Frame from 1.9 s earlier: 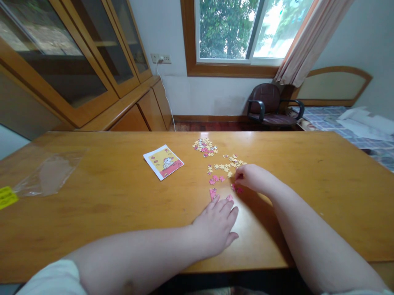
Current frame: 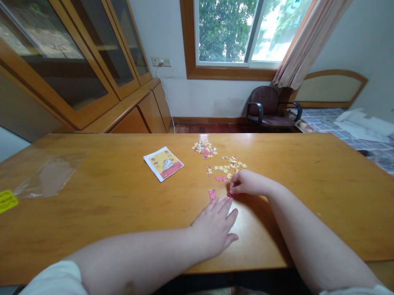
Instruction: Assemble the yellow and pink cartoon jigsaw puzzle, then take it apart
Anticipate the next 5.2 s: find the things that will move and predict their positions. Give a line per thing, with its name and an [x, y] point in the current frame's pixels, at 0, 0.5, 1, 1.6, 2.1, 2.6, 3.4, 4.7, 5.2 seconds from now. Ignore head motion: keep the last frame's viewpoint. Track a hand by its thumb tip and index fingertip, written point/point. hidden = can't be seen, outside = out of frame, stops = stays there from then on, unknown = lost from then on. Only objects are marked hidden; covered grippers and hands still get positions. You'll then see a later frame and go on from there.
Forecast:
pink joined puzzle strip: [212, 195] [212, 195] [212, 195] [212, 195] [205, 192] [200, 191] [201, 195] stops
small pink puzzle piece: [230, 192] [230, 190] [227, 187] [230, 185] [226, 189] [224, 187] [228, 185] [223, 186] [223, 187]
left hand: [241, 238]/[237, 211] [241, 238]/[237, 210] [241, 239]/[237, 210] [241, 238]/[235, 209] [227, 226]/[215, 201] [229, 227]/[214, 198] [240, 237]/[231, 210] stops
right hand: [233, 192]/[231, 195] [231, 192]/[230, 194] [230, 192]/[230, 193] [232, 189]/[231, 191] [231, 194]/[229, 195] [229, 192]/[226, 193] [236, 188]/[229, 189] [224, 186]/[223, 190] [224, 186]/[224, 186]

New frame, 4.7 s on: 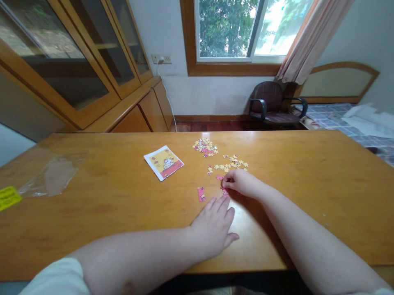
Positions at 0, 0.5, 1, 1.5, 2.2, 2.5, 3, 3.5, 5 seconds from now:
small pink puzzle piece: hidden hidden [239, 190] [238, 190] [228, 188] [223, 188] [216, 187] [212, 191] [218, 192]
left hand: [241, 237]/[232, 210] [241, 238]/[232, 210] [240, 237]/[232, 210] [238, 235]/[231, 212] [236, 230]/[228, 230] [217, 199]/[211, 195] [220, 193]/[215, 184] [214, 190]/[213, 185] [220, 194]/[217, 193]
right hand: [225, 185]/[224, 189] [225, 185]/[225, 185] [245, 193]/[239, 192] [243, 195]/[239, 193] [220, 193]/[218, 193] [226, 181]/[227, 180] [222, 192]/[224, 184] [225, 194]/[224, 185] [225, 191]/[226, 187]

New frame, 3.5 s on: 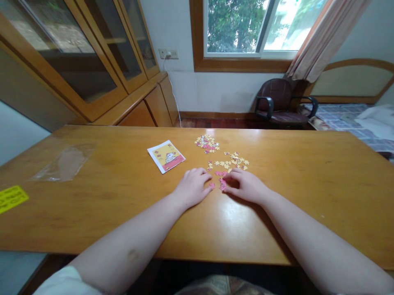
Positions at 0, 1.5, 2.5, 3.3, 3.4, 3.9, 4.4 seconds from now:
left hand: [213, 186]/[213, 180] [219, 189]/[216, 188] [199, 174]/[198, 171] [204, 192]/[202, 183] stops
right hand: [224, 190]/[224, 182] [224, 187]/[226, 183] [226, 176]/[225, 175] [214, 192]/[214, 192] [213, 193]/[212, 193] stops

